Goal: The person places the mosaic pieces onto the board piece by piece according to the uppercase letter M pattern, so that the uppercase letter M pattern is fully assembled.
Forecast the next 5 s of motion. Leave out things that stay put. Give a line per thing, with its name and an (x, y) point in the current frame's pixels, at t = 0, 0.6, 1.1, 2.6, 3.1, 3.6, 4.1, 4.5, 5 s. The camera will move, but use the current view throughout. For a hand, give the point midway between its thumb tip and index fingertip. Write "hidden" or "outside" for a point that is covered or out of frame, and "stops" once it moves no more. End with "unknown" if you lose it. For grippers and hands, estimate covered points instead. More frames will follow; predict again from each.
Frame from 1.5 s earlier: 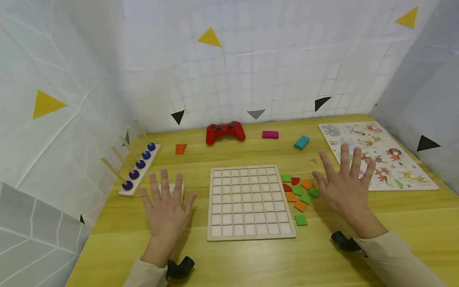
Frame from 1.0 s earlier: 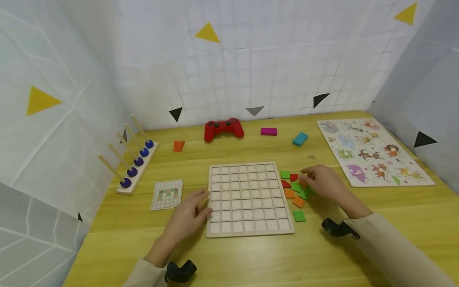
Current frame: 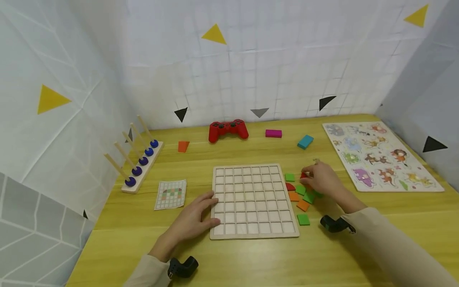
red quarter-circle tile: (304, 175) (265, 177) (233, 190) stops
green square tile: (290, 177) (290, 177) (290, 177) (289, 176) (293, 173) (249, 185) (240, 187) stops
right hand: (305, 176) (268, 179) (238, 190) (297, 174) (299, 174) (257, 186) (247, 188) (247, 188) (251, 183)

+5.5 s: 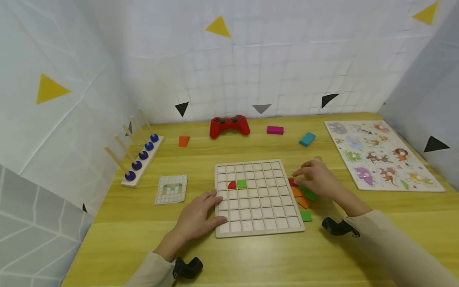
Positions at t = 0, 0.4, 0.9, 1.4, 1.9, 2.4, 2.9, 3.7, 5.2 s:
orange square tile: (316, 179) (318, 177) (320, 175) (320, 176) (267, 179) (251, 183) stops
right hand: (299, 180) (303, 181) (321, 176) (325, 176) (274, 180) (259, 183) (259, 184) (293, 173) (303, 182)

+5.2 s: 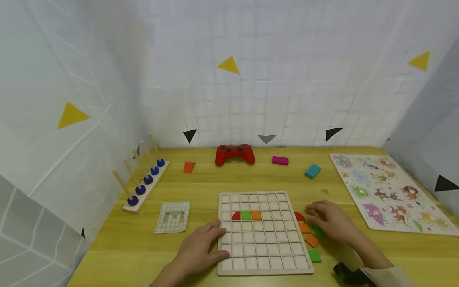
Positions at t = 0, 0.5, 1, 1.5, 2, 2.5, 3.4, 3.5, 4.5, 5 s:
green square tile: (311, 219) (311, 219) (311, 219) (310, 218) (311, 213) (311, 208) (266, 210) stops
right hand: (310, 213) (311, 215) (312, 214) (313, 214) (316, 212) (316, 210) (272, 210) (273, 209) (305, 210) (304, 212)

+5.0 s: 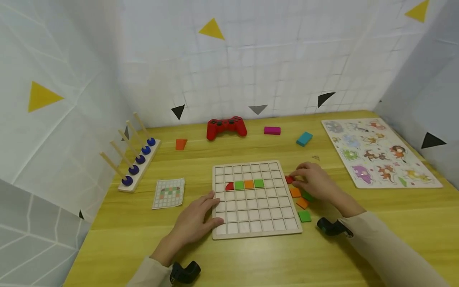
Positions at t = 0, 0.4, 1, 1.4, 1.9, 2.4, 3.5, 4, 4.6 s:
red quarter-circle tile: (289, 179) (290, 180) (288, 177) (280, 181) (269, 181) stops
right hand: (296, 181) (292, 181) (291, 179) (283, 184) (273, 183) (274, 184) (309, 187) (317, 197) (324, 191)

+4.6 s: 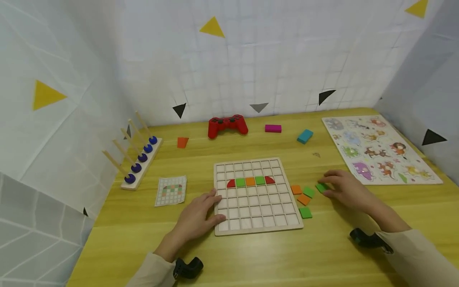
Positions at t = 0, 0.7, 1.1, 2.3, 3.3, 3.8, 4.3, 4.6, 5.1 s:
green square tile: (322, 187) (265, 185) (234, 190) stops
right hand: (325, 188) (272, 187) (240, 192) (299, 181) (314, 194) (314, 194) (311, 189) (301, 188) (293, 180)

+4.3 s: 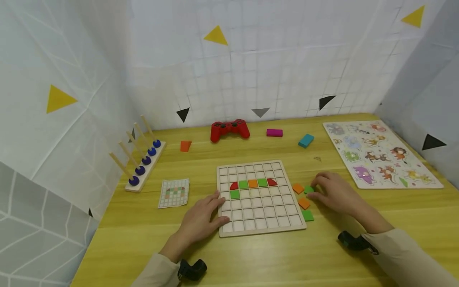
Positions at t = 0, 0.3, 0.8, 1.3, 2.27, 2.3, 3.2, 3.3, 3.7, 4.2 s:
orange square tile: (298, 188) (298, 188) (300, 191) (301, 194) (276, 188) (273, 189) (235, 203) stops
right hand: (313, 192) (303, 191) (295, 183) (306, 193) (282, 191) (278, 192) (242, 205) (242, 206) (245, 203) (316, 192)

